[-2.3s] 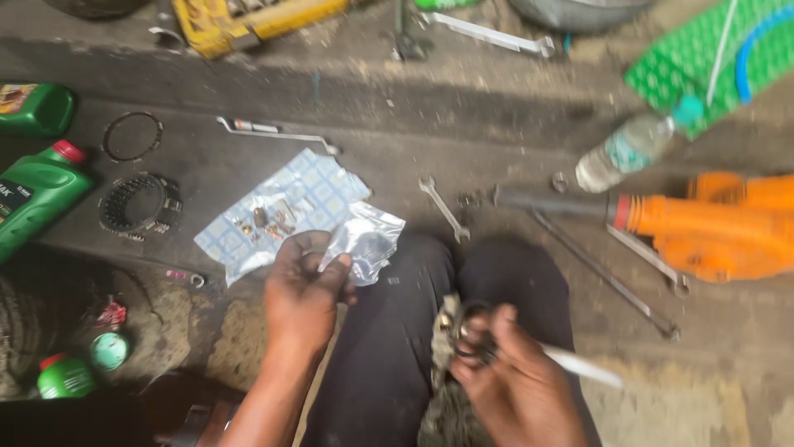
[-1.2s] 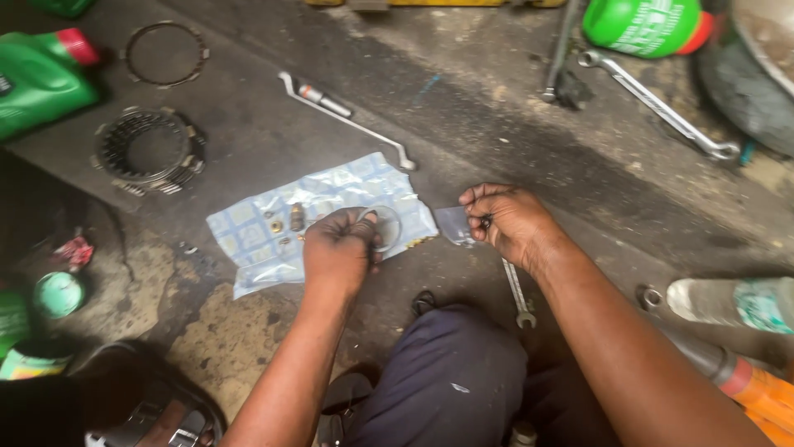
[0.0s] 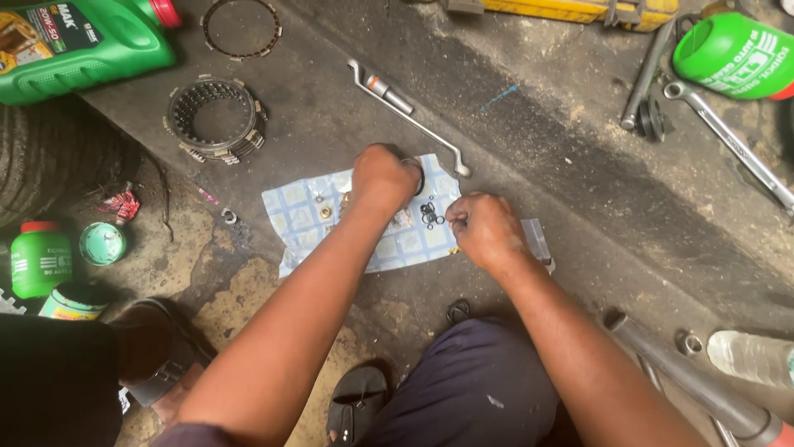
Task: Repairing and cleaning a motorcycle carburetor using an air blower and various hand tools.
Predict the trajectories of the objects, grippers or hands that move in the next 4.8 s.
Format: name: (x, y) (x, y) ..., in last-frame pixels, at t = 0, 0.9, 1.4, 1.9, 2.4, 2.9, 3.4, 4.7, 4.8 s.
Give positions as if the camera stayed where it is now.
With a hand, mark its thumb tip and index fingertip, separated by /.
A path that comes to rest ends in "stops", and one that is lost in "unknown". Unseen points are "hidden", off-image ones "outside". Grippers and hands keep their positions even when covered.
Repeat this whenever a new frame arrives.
large black O-ring: (413, 176) (401, 194) (401, 194) (401, 194) (401, 194) (401, 194) (401, 194) hidden hidden
left hand: (408, 161)/(398, 158) (365, 240)/(362, 241) (374, 246)/(364, 240) outside outside outside outside outside outside
right hand: (455, 225)/(448, 216) (519, 255)/(516, 244) unknown

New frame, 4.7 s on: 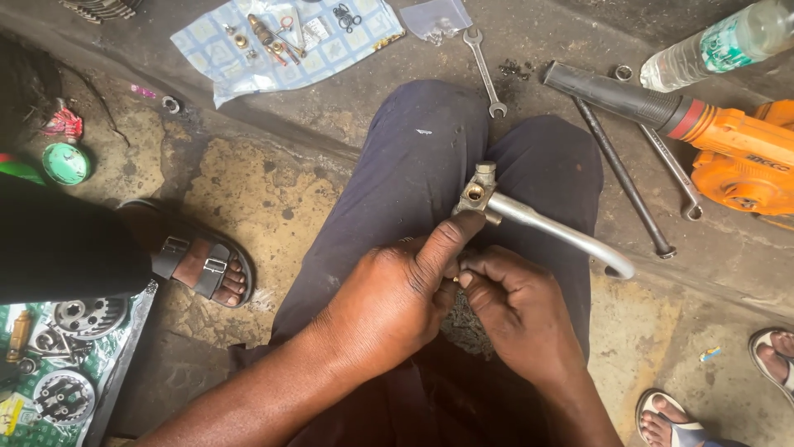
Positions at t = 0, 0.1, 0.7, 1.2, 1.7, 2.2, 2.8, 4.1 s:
small brass jet: (455, 279) (454, 274) (457, 286) (459, 281) (455, 287) (470, 299) (462, 301) (479, 292)
grey cotton waste rag: (464, 329) (464, 329) (464, 329) (464, 329) (476, 310) (472, 270) stops
left hand: (442, 285)/(474, 209) (443, 283)/(473, 206) (448, 286)/(487, 217) (445, 292)/(474, 220) (450, 291)/(459, 245) (470, 312)/(478, 258) (459, 299)/(457, 281) (471, 300)/(470, 292)
right hand: (464, 276)/(453, 269) (469, 281)/(459, 276) (462, 291)/(457, 275) (477, 307)/(490, 291) (493, 310)/(504, 301) (470, 307)/(475, 292) (461, 306)/(467, 289) (481, 299)/(488, 291)

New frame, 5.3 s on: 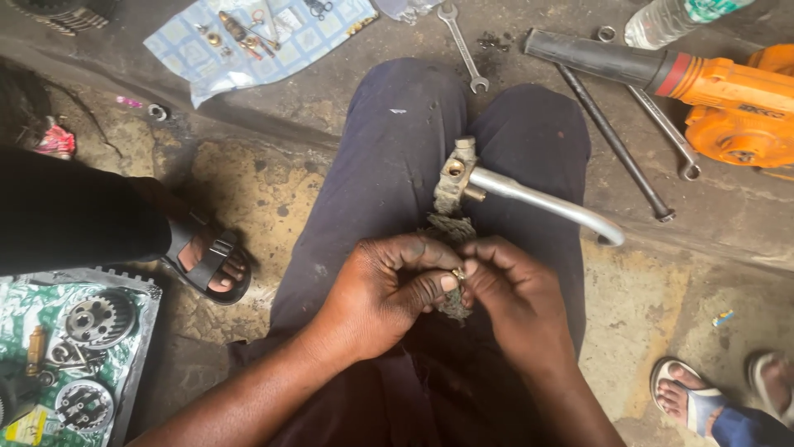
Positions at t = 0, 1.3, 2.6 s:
small brass jet: (458, 273) (441, 259) (435, 256)
left hand: (453, 280)/(461, 278) (430, 261)/(442, 248) (428, 255)/(439, 249)
right hand: (466, 264)/(456, 259) (462, 277)/(458, 264) (442, 261)/(439, 249)

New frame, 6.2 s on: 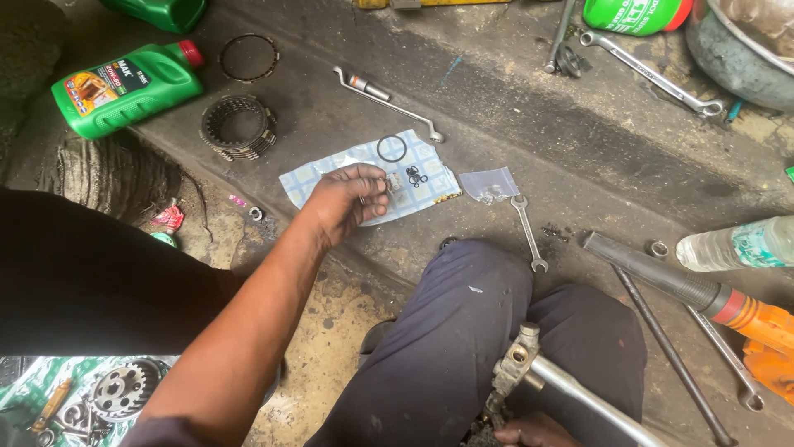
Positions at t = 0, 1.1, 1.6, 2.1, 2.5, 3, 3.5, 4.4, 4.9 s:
carburetor with grey hose: (516, 361) (516, 361) (516, 361) (516, 361) (516, 361) (517, 370) (515, 359) (532, 394) (524, 393)
left hand: (379, 187)/(382, 179) (392, 285)/(396, 273) (368, 320)/(369, 313) (529, 360)/(523, 375) (587, 403)/(564, 393) (523, 403)/(510, 343) (526, 406)/(517, 343) (535, 375)/(519, 368) (521, 370)/(527, 361)
right hand: (524, 398)/(520, 391) (421, 236)/(432, 230) (414, 202)/(412, 198) (541, 392)/(543, 359) (620, 438)/(622, 427) outside (747, 435)/(744, 442) outside outside

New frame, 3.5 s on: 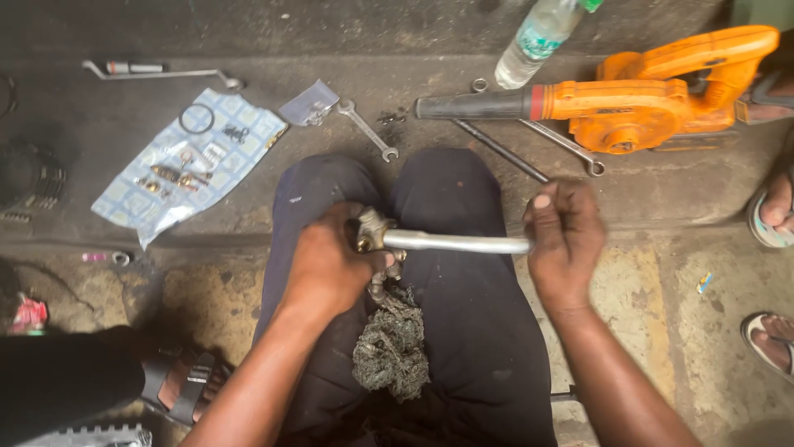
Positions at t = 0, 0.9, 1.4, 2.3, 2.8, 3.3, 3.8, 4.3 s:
carburetor with grey hose: (376, 233) (402, 255) (398, 258) (387, 260) (388, 261) (377, 264) (382, 272) (380, 276)
small brass jet: hidden hidden hidden hidden hidden (425, 299) (404, 299) hidden
left hand: (390, 265)/(366, 218) (385, 235)/(381, 239) (374, 238)/(387, 230) (361, 240)/(384, 237) (355, 242)/(381, 238) (353, 243)/(373, 245) (355, 249)/(375, 251) (357, 251)/(375, 254)
right hand: (545, 193)/(545, 199) (553, 303)/(557, 292) (442, 327)/(439, 313) (398, 286)/(404, 268) (449, 325)/(438, 313) (427, 308)/(423, 292) (408, 307)/(409, 285) (396, 306)/(402, 286)

